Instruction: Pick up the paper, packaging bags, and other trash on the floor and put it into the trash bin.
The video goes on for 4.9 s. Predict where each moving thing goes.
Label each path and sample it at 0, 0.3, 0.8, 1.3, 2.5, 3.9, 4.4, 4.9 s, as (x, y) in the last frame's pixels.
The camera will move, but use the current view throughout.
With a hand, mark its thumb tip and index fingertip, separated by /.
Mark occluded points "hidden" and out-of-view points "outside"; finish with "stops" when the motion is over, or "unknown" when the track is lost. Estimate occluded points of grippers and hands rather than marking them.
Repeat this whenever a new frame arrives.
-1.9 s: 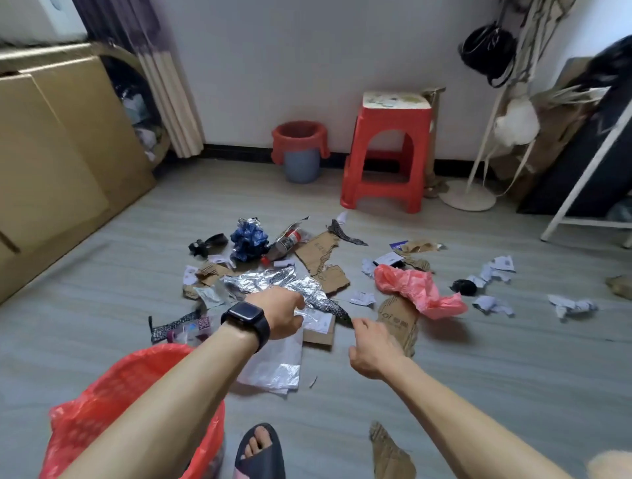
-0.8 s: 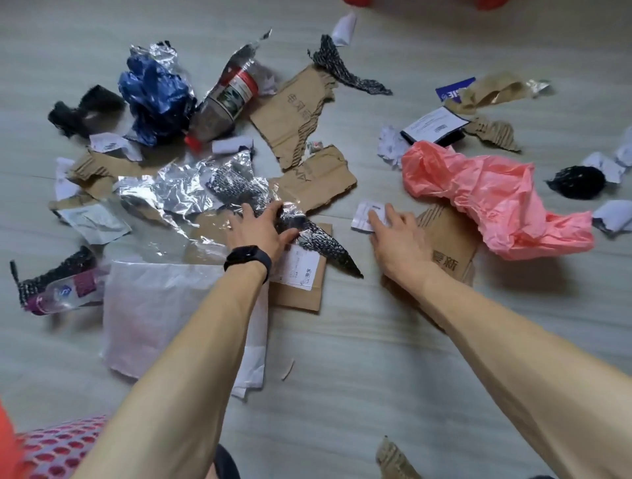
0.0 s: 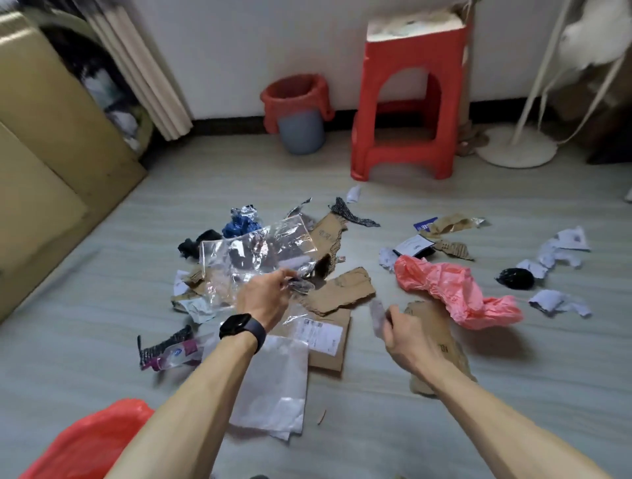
clear plastic bag: (257, 257) (165, 228) outside outside (261, 149) (352, 255) (344, 301) (341, 284)
black and silver bubble wrapper: (298, 284) (204, 277) outside outside hidden hidden hidden hidden
small white paper label: (378, 317) (338, 294) outside outside hidden hidden hidden hidden
left hand: (292, 284)/(296, 272) (203, 284)/(216, 262) outside outside (174, 319)/(164, 269) (270, 305)/(263, 284) (228, 284)/(236, 285) (232, 323)/(235, 303)
right hand: (381, 314)/(391, 328) (341, 290)/(342, 296) outside outside (330, 236)/(328, 241) (475, 272)/(476, 259) (465, 253)/(468, 251) (466, 265)/(459, 259)

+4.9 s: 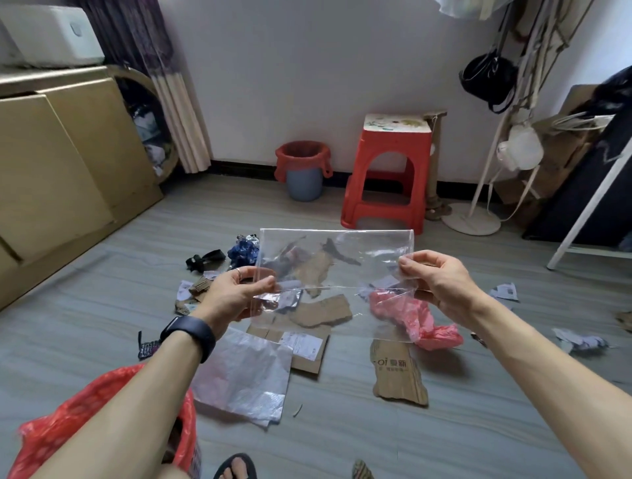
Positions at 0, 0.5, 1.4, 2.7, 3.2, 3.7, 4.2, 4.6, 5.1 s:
clear plastic bag: (334, 277) (333, 258) (320, 297) (329, 289) (314, 312) (127, 375) (149, 442) (166, 449) (146, 452)
mesh trash bin with red liner: (109, 430) (109, 430) (109, 430) (109, 430) (109, 430) (109, 430) (91, 451) (104, 456) (112, 462)
left hand: (277, 279)/(275, 274) (262, 273)/(272, 260) (277, 293)/(281, 270) (323, 303)/(321, 274) (323, 305)/(316, 282) (132, 370)/(136, 358) (179, 450)/(157, 410) (183, 454)/(168, 420) (160, 447)/(146, 427)
right hand: (398, 261)/(398, 262) (402, 262)/(391, 249) (376, 301)/(378, 281) (342, 307)/(342, 273) (337, 288)/(339, 287) (234, 353)/(246, 323) (180, 413)/(173, 368) (184, 415)/(175, 370) (166, 409)/(184, 370)

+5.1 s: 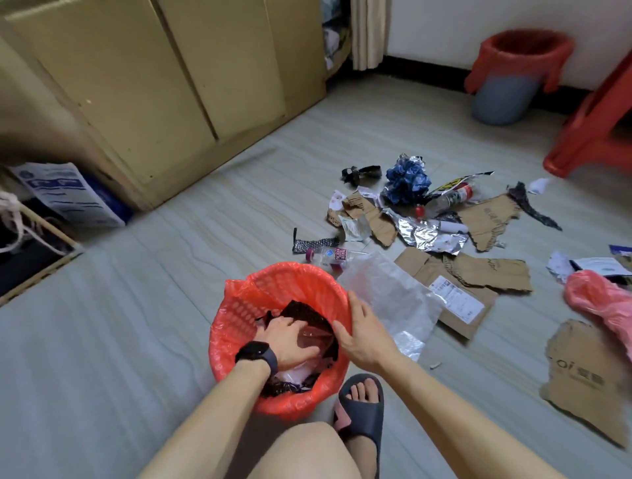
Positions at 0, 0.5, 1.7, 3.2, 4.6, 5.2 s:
clear plastic bag: (312, 348) (318, 366) stops
white plastic packaging bag: (395, 301) (395, 301) (479, 279) (624, 237) (569, 273) outside
pink plastic bag: (602, 301) (602, 301) (539, 305) (504, 322) (518, 325) (524, 300)
mesh trash bin with red liner: (281, 338) (284, 321) stops
left hand: (320, 346)/(305, 320) (406, 292)/(405, 274) (456, 269)/(450, 266) outside (553, 260)/(578, 246) outside/(630, 227)
right hand: (333, 320)/(350, 288) (483, 321)/(506, 303) (605, 329)/(631, 334) outside (601, 292)/outside outside

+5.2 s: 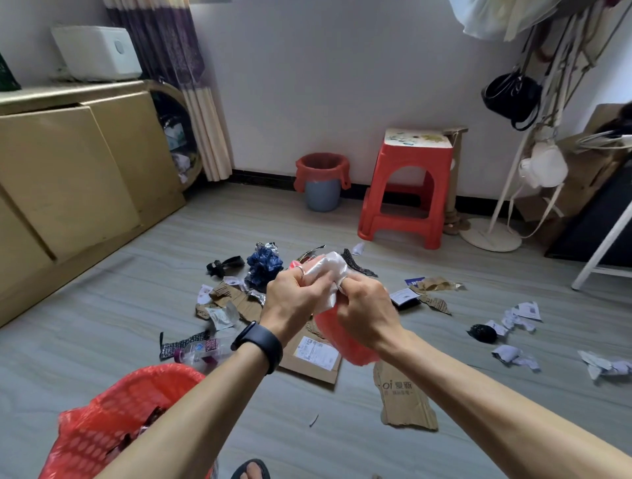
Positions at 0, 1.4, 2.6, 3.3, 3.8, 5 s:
white plastic packaging bag: (326, 277) (336, 300) (258, 286) (188, 448) (198, 467) (175, 472)
pink plastic bag: (344, 334) (318, 278) (270, 309) (170, 449) (180, 477) outside
mesh trash bin with red liner: (133, 430) (133, 430) (133, 430) (144, 463) (143, 468) (134, 439)
left hand: (337, 272)/(328, 272) (340, 318)/(332, 267) (239, 294)/(246, 259) (179, 463)/(173, 414) (187, 478)/(166, 432) (171, 396)/(173, 372)
right hand: (334, 285)/(336, 304) (347, 294)/(344, 275) (284, 304)/(269, 288) (202, 428)/(206, 375) (201, 431)/(205, 373) (213, 394)/(225, 367)

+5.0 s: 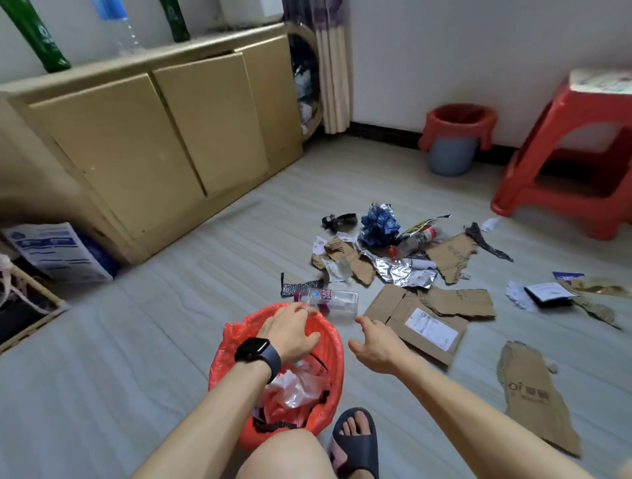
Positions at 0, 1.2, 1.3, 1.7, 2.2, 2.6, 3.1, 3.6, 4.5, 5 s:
black patterned wrapper strip: (301, 286) (301, 286) (297, 279) (313, 269) (329, 255) (351, 237) hidden hidden hidden hidden
pale white sachet: (338, 269) (338, 269) (339, 264) (337, 268) (360, 272) (367, 250) (303, 377) (303, 377) hidden hidden
silver foil wrapper with white paper: (402, 271) (402, 271) (396, 262) (392, 265) (411, 261) (419, 243) (356, 273) (329, 298) (308, 365) (309, 371)
left hand: (318, 331)/(317, 310) (340, 259)/(314, 268) (338, 261)/(318, 275) (329, 275)/(327, 277) (342, 276)/(341, 273) (342, 253)/(347, 243) (293, 330)/(282, 309) (320, 295)/(318, 279) (313, 363)/(303, 334) (313, 365)/(290, 339)
right hand: (350, 339)/(357, 317) (401, 273)/(414, 253) (398, 275)/(412, 251) (407, 279)/(407, 266) (424, 271)/(426, 255) (450, 255)/(453, 257) (380, 296)/(393, 297) (344, 315)/(357, 307) (333, 344)/(334, 332) (334, 341)/(332, 336)

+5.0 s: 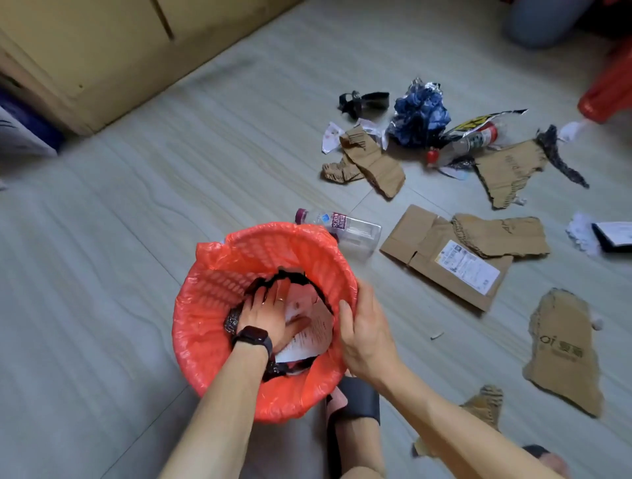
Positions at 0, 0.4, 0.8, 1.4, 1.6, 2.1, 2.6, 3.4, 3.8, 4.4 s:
silver foil wrapper with white paper: (304, 321) (303, 326) (304, 331) (289, 332) stops
small torn cardboard piece: (476, 415) (476, 415) (476, 415) (476, 415) (476, 415) (480, 444) (480, 412) (540, 359) (570, 348) (484, 300)
torn cardboard piece with oi logo: (565, 349) (565, 349) (565, 349) (565, 349) (565, 349) (565, 349) (565, 349) (543, 359) (559, 342) (464, 293)
mesh trash bin with red liner: (265, 318) (259, 327) (263, 314) (254, 306) stops
left hand: (310, 316)/(282, 276) (304, 321)/(278, 290) (312, 329)/(287, 282) (469, 305)/(468, 266) (515, 338)/(506, 308) (441, 367)/(443, 338) (442, 341)/(440, 337) (479, 318)/(477, 317) (466, 265)/(462, 264) (352, 290)/(344, 277)
right hand: (343, 302)/(341, 293) (339, 309)/(338, 306) (339, 304)/(344, 304) (546, 353)/(553, 339) (566, 395)/(579, 375) (488, 422)/(501, 383) (494, 400)/(506, 390) (550, 381)/(566, 395) (574, 370)/(573, 374) (499, 319)/(501, 324)

